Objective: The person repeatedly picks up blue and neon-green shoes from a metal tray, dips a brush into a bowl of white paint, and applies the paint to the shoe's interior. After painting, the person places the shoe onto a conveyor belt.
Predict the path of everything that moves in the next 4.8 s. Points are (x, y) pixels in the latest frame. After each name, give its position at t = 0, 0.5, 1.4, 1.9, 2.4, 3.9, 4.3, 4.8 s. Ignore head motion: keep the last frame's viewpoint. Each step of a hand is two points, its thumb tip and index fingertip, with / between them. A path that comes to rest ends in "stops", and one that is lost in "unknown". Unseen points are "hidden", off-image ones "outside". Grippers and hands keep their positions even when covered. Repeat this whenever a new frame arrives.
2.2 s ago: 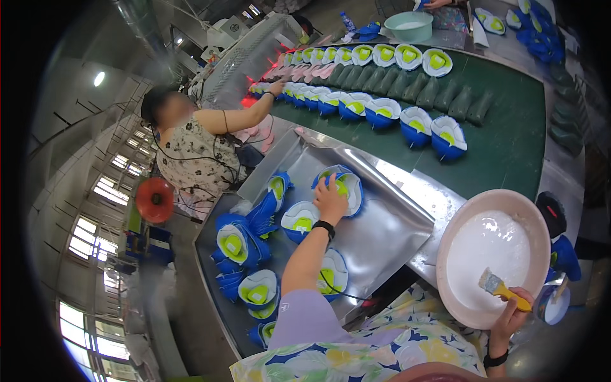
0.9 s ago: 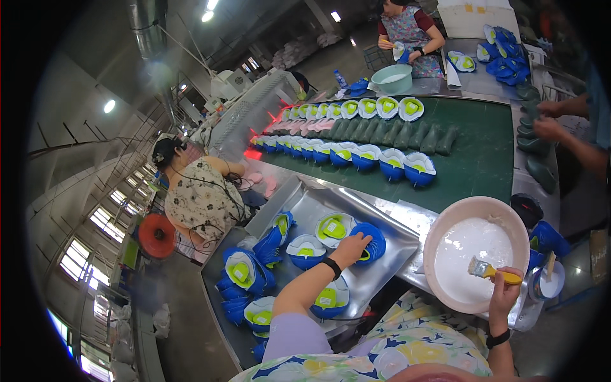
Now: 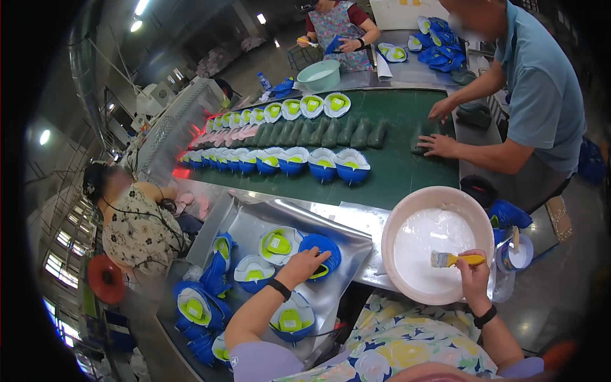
yellow-handled brush: (456, 260) (467, 239) (479, 215) (451, 233) (461, 231) (465, 241) (459, 271) (457, 266)
blue and neon-green shoe: (320, 256) (300, 219) (402, 221) (401, 208) (388, 250) (364, 181) (366, 172) (366, 172)
blue and neon-green shoe: (280, 244) (280, 244) (280, 244) (280, 244) (280, 244) (280, 244) (280, 244) (297, 259)
left hand: (316, 263)/(328, 252) (282, 233)/(280, 215) (384, 210)/(387, 189) (375, 204)/(374, 183) (391, 222)/(399, 229) (351, 183)/(353, 176) (318, 182)/(315, 169) (283, 258)/(269, 244)
right hand: (461, 261)/(465, 255) (471, 238)/(475, 233) (477, 213)/(485, 209) (457, 225)/(453, 230) (458, 242)/(462, 230) (469, 235)/(472, 237) (464, 270)/(470, 265) (459, 269)/(466, 263)

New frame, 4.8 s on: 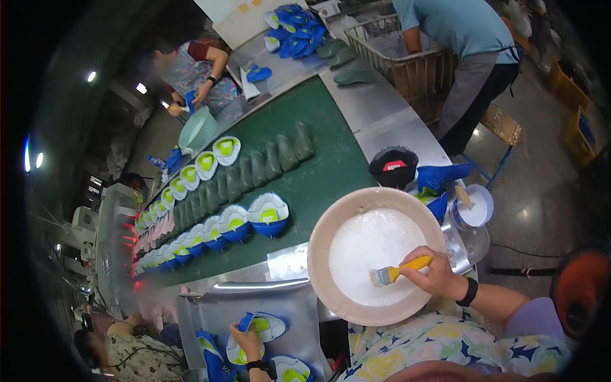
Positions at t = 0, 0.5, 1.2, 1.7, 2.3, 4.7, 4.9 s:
yellow-handled brush: (399, 271) (397, 267) (389, 258) (383, 252) (366, 248) (354, 257) (372, 259)
blue and neon-green shoe: (262, 327) (282, 318) (255, 310) (284, 293) (298, 265) hidden (292, 291)
left hand: (254, 327)/(236, 322) (291, 340)/(275, 331) (235, 324)/(231, 308) (256, 289)/(254, 272) (255, 272)/(258, 254) unknown
right hand: (403, 274)/(408, 263) (402, 267)/(406, 258) (388, 263)/(392, 252) (386, 255)/(383, 240) (364, 242)/(372, 231) (349, 263)/(364, 241) (366, 268)/(377, 253)

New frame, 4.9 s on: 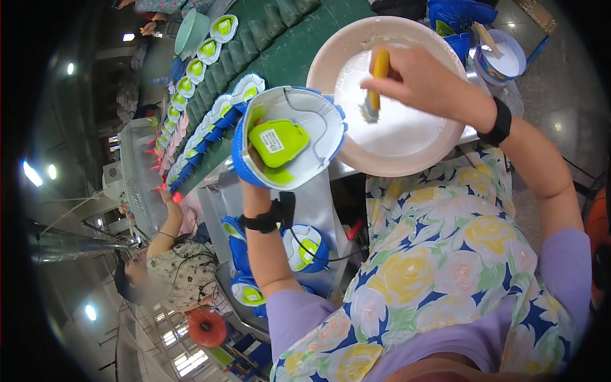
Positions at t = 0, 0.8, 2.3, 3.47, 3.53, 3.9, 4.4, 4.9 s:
yellow-handled brush: (376, 84) (371, 57) (397, 102) (362, 45) (364, 49) (360, 80) (357, 70) (361, 82)
blue and neon-green shoe: (288, 138) (296, 127) (250, 80) stops
blue and neon-green shoe: (265, 225) (265, 225) (270, 203) (295, 115) (292, 112) (287, 104) (296, 133) (315, 145)
left hand: (242, 130)/(257, 109) (253, 121)/(253, 103) (265, 209)/(253, 207) (265, 123)/(262, 97) (264, 125)/(253, 100) (268, 132)/(244, 116) (274, 131)/(282, 112) (286, 131)/(304, 112)
right hand: (368, 93)/(383, 78) (360, 57)/(377, 55) (399, 101)/(402, 90) (348, 54)/(364, 37) (356, 47)/(376, 38) (353, 68)/(365, 69) (358, 78)/(364, 63) (352, 91)/(357, 74)

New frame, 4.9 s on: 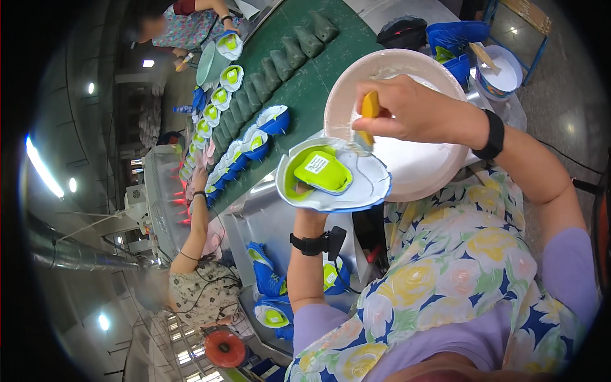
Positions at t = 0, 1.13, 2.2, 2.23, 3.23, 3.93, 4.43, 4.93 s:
yellow-handled brush: (368, 119) (427, 127) (395, 139) (392, 142) (353, 100) (370, 127) (336, 146) (344, 130)
blue and neon-green shoe: (332, 176) (278, 108) stops
blue and neon-green shoe: (334, 274) hidden (311, 217) (312, 219) (323, 166) (304, 149) (347, 180) (341, 178)
left hand: (306, 163)/(323, 145) (294, 132)/(282, 123) (296, 215)/(292, 196) (294, 219)/(292, 198) (279, 170)/(296, 150) (295, 158)/(271, 147) (312, 171)/(341, 159) (298, 170)/(315, 154)
right hand: (360, 128)/(364, 112) (437, 126)/(437, 115) (396, 140)/(394, 128) (395, 141)/(393, 130) (350, 114)/(353, 94) (365, 118)/(374, 114) (342, 166)/(342, 144) (355, 148)/(348, 131)

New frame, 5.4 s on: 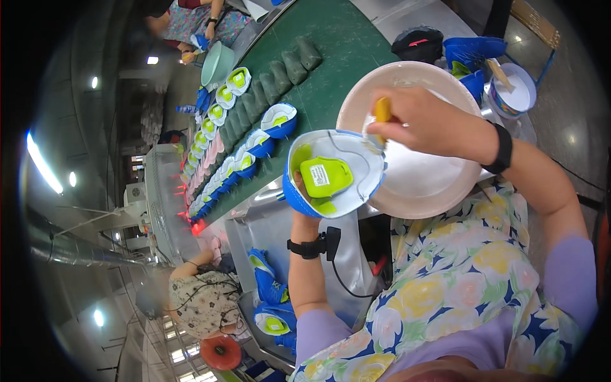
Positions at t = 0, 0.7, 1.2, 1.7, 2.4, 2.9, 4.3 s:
yellow-handled brush: (379, 124) (449, 153) (447, 147) (442, 146) (433, 156) (436, 150) (396, 115)
blue and neon-green shoe: (334, 174) (282, 121) stops
blue and neon-green shoe: hidden hidden (335, 335) (327, 314) (316, 279) (312, 224) (326, 161)
blue and neon-green shoe: hidden hidden (322, 331) (280, 272) (277, 229) stops
blue and neon-green shoe: hidden hidden (316, 328) (301, 291) (275, 215) stops
blue and neon-green shoe: hidden hidden (337, 343) (337, 343) (299, 303) (287, 278) (287, 278)
left hand: (292, 171)/(307, 152) (296, 149)/(283, 145) (319, 339)/(323, 341) (270, 280)/(275, 272) (314, 294)/(311, 296) (312, 238)/(301, 233) (323, 182)/(307, 166)
right hand: (374, 130)/(386, 115) (465, 151)/(463, 140) (460, 138)/(455, 128) (454, 136)/(450, 127) (444, 151)/(439, 143) (443, 145)/(441, 137) (390, 116)/(407, 103)

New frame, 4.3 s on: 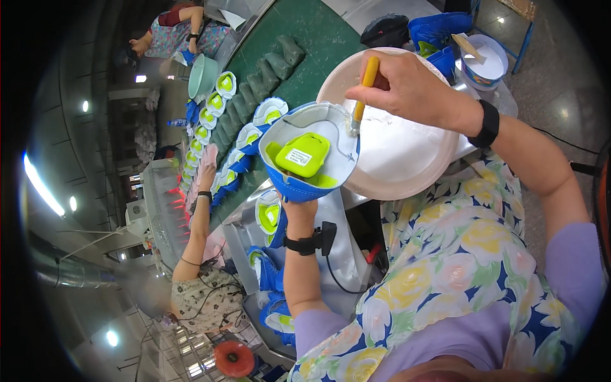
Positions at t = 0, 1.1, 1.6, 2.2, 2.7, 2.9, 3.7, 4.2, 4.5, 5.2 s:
yellow-handled brush: (362, 95) (336, 152) (332, 136) (374, 98) (420, 134) (413, 134) (390, 148) (369, 152) (383, 153) (364, 92)
blue and neon-green shoe: (309, 153) (336, 188) (336, 182) (275, 144) (271, 121) (271, 121) (271, 121) (271, 121) (271, 121) hidden
blue and neon-green shoe: (272, 225) (272, 225) (272, 225) (272, 225) (272, 225) (272, 225) (280, 221) (297, 227) (261, 223) (318, 159)
blue and neon-green shoe: (270, 211) (270, 211) (270, 211) (270, 211) (270, 211) (270, 211) (284, 212) (305, 214) (323, 225) (323, 225)
left hand: (309, 174)/(292, 159) (314, 178)/(331, 160) (295, 176)/(308, 155) (272, 158)/(275, 151) (272, 146)/(255, 142) (260, 224)/(245, 230) (296, 234)/(276, 228) (297, 226)/(297, 212) (254, 235)/(249, 226) (289, 172)/(282, 156)
right hand: (355, 97)/(372, 83) (341, 167)/(337, 151) (341, 151)/(339, 133) (375, 96)/(383, 83) (425, 131)/(424, 124) (422, 126)/(419, 119) (390, 146)/(393, 133) (369, 157)/(371, 143) (387, 161)/(382, 150) (356, 95)/(373, 83)

